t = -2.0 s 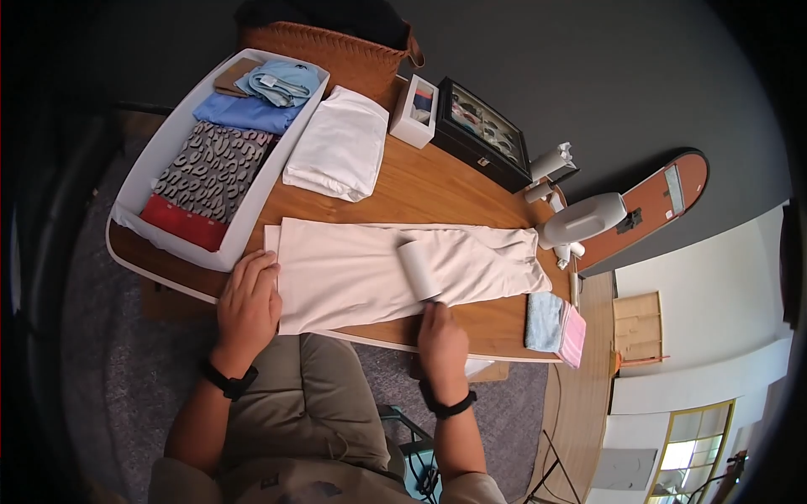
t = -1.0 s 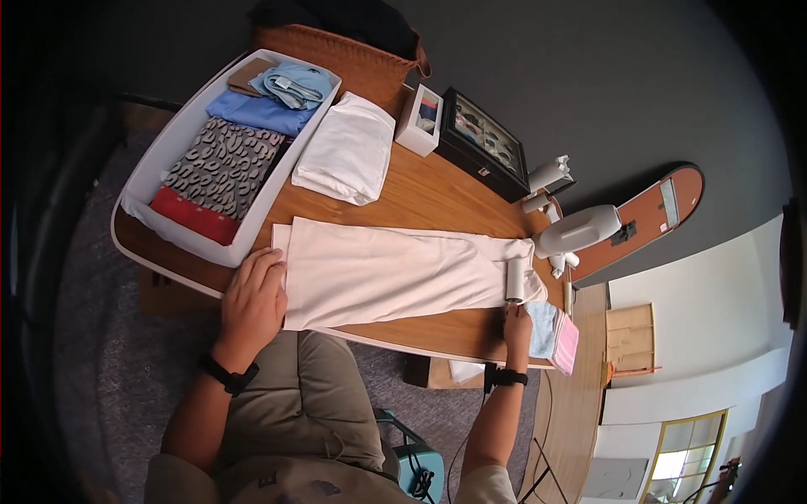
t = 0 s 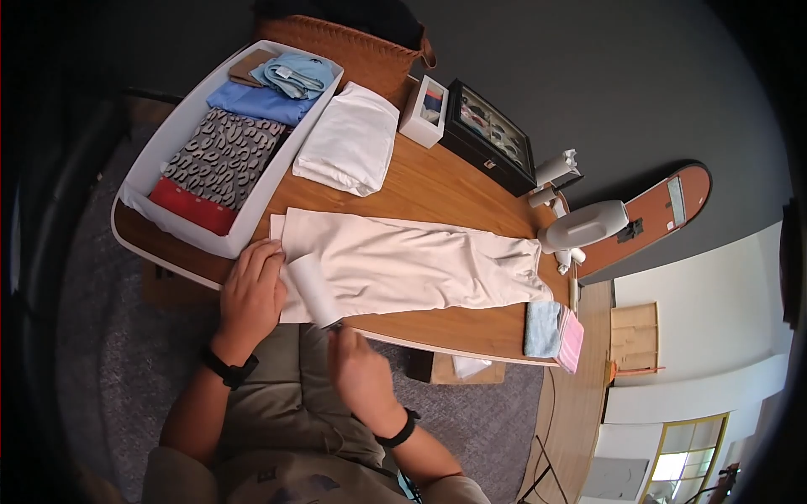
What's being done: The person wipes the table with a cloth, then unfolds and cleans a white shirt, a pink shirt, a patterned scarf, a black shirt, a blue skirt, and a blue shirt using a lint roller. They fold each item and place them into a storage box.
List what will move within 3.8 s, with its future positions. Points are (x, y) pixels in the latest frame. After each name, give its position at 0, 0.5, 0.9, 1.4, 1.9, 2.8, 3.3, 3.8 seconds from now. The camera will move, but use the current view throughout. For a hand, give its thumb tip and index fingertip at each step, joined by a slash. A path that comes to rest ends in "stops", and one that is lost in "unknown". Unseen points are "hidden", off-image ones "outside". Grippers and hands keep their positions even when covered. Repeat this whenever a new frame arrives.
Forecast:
white lint roller: (315, 292) (346, 281) (467, 269) (531, 289) (492, 252) (511, 276) (542, 283) (572, 249)
pale pink shirt: (403, 265) (403, 265) (403, 265) (403, 265) (406, 269) (397, 303) (380, 335) (407, 311)
left hand: (274, 277)/(280, 256) (275, 273)/(280, 254) (272, 280)/(292, 252) (273, 278)/(290, 256) (275, 268)/(290, 254) (250, 371)/(263, 357) (173, 379)/(180, 356) (269, 301)/(281, 268)
right hand: (329, 337)/(344, 342) (356, 322)/(369, 329) (463, 297)/(467, 311) (527, 306)/(523, 318) (494, 285)/(502, 288) (509, 308)/(513, 302) (535, 314)/(538, 310) (558, 278)/(565, 281)

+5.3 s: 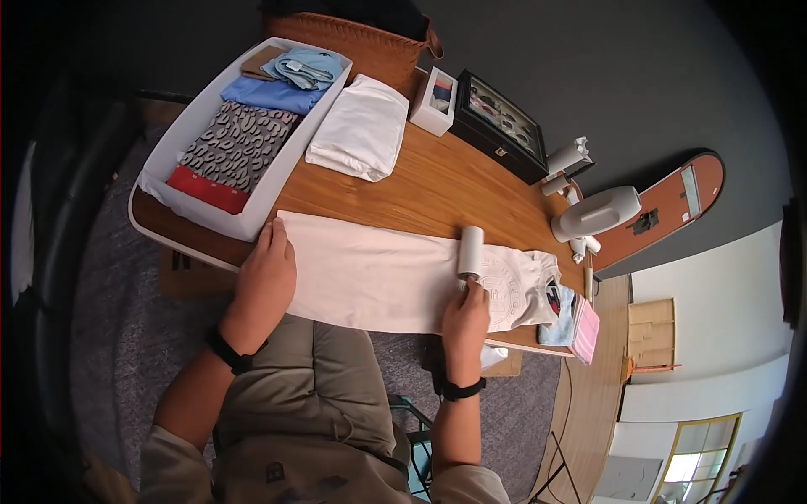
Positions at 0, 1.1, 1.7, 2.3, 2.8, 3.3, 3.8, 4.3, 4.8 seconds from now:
white lint roller: (470, 255) (448, 278) (544, 296) (530, 257) (537, 245) (533, 221) (561, 231) (545, 270) (494, 258)
left hand: (284, 248)/(278, 222) (278, 255)/(281, 230) (279, 254)/(281, 228) (296, 249)/(313, 217) (297, 251)/(311, 223) (302, 251)/(309, 225) (300, 253)/(308, 225) (297, 251)/(309, 223) (293, 252)/(308, 226)
right hand: (463, 296)/(469, 279) (448, 326)/(455, 307) (534, 332)/(540, 321) (526, 288)/(531, 278) (539, 269)/(540, 265) (538, 247)/(538, 241) (558, 248)/(560, 245) (543, 295)/(545, 289) (491, 303)/(497, 286)

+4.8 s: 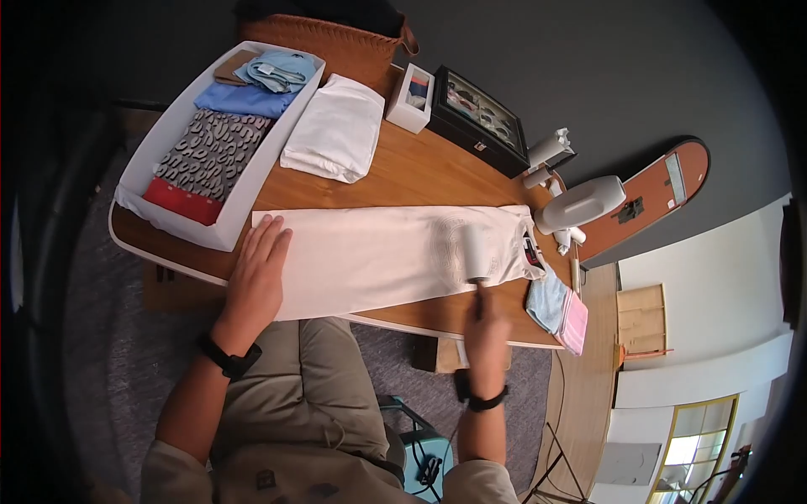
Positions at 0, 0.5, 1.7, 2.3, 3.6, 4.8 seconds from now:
white lint roller: (475, 255) (428, 248) (391, 289) (463, 283) (387, 235) (303, 279)
left hand: (271, 259)/(284, 232) (265, 260)/(283, 231) (269, 260)/(281, 232) (264, 262)/(279, 231) (247, 264)/(248, 220) (247, 264)/(249, 220)
right hand: (475, 301)/(480, 284) (429, 296)/(433, 279) (404, 345)/(410, 322) (456, 327)/(465, 314) (384, 284)/(389, 268) (325, 342)/(327, 314)

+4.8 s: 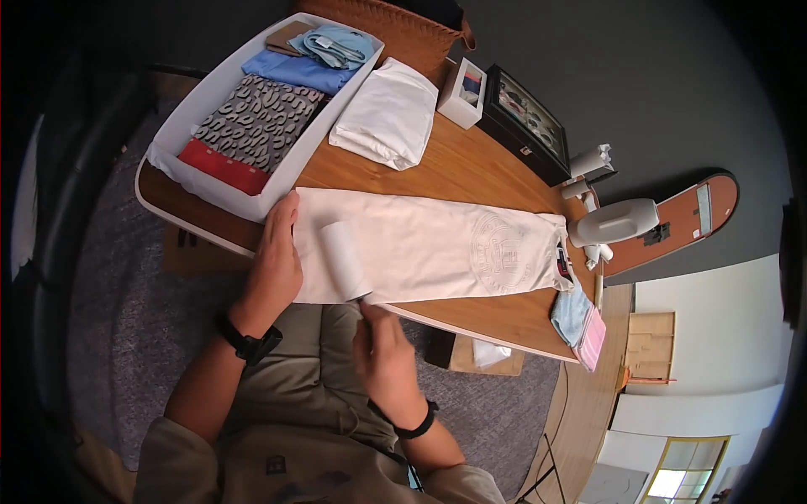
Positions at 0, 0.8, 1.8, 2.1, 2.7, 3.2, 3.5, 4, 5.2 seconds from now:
white lint roller: (345, 263) (325, 278) (395, 260) (473, 252) (462, 247) (468, 229) (464, 233) (467, 230) (560, 264)
pale pink shirt: (422, 247) (422, 247) (422, 247) (422, 247) (422, 247) (422, 247) (422, 247) (422, 247) (456, 246)
left hand: (285, 240)/(293, 195) (285, 237)/(296, 195) (287, 243)/(296, 196) (284, 243)/(298, 197) (286, 242)/(301, 201) (308, 231)/(324, 224) (402, 262)/(370, 280) (385, 286)/(378, 261) (334, 313)/(348, 298)
right hand: (361, 330)/(367, 303) (339, 343)/(346, 315) (396, 316)/(406, 299) (460, 310)/(465, 293) (454, 289)/(446, 275) (447, 252)/(437, 253) (439, 255)/(430, 256) (434, 258)/(429, 256) (551, 294)/(550, 290)

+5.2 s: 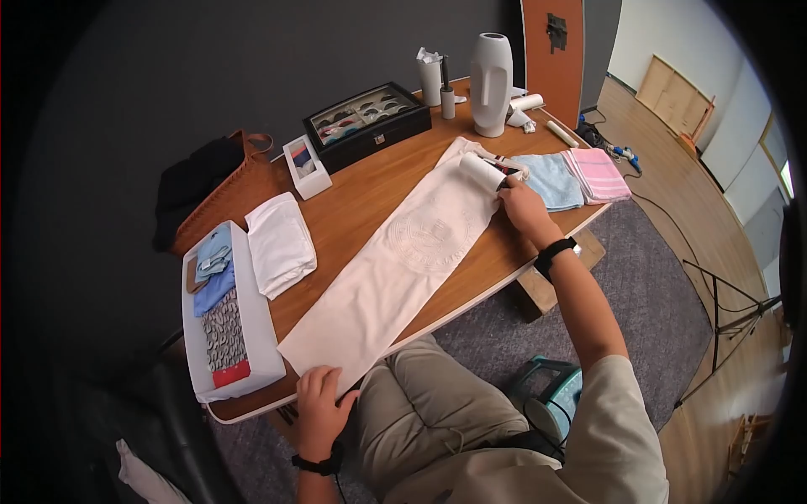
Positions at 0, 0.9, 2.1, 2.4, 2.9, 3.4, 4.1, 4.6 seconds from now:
white lint roller: (483, 174) (469, 131) (337, 289) (363, 264) (377, 278) (452, 211) (477, 181) (520, 154)
left hand: (345, 389)/(341, 375) (315, 349)/(306, 330) (308, 366)/(300, 351) stops
right hand: (504, 200)/(502, 198) (494, 173)/(478, 165) (366, 322)/(362, 302) (393, 307)/(387, 282) (411, 313)/(403, 289) (475, 237)/(475, 227) (498, 203)/(499, 198) (526, 183)/(527, 176)

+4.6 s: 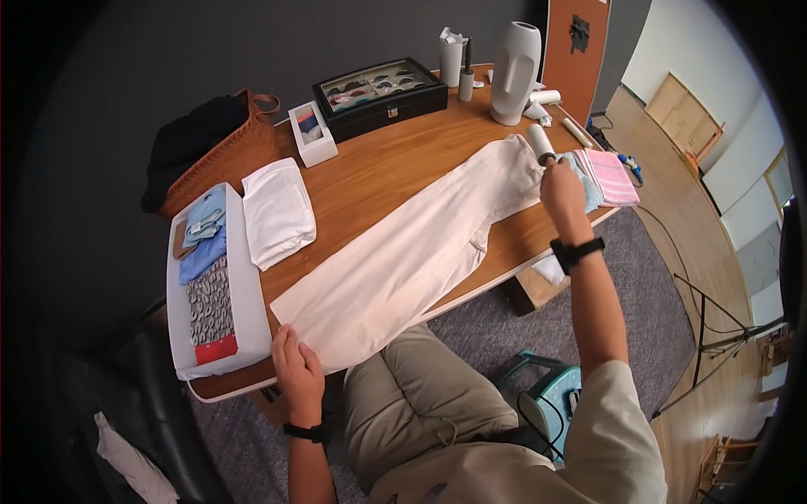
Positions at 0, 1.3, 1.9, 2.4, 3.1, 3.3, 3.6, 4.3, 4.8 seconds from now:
white lint roller: (541, 145) (381, 260) (300, 332) (286, 337) (305, 337) (319, 306) (349, 273) (321, 306) (417, 242)
left hand: (301, 347)/(293, 331) (304, 346)/(295, 330) (294, 353)/(287, 342) (302, 353)/(286, 353) (297, 353)/(286, 348) (297, 352)/(285, 348) (295, 355)/(286, 346) (293, 359)/(294, 347) (294, 360)/(295, 351)
right hand: (544, 175)/(546, 168) (409, 306)/(406, 279) (342, 376)/(326, 345) (328, 374)/(321, 356) (354, 375)/(337, 343) (362, 348)/(350, 318) (380, 320)/(375, 293) (362, 354)/(352, 323) (435, 296)/(436, 265)

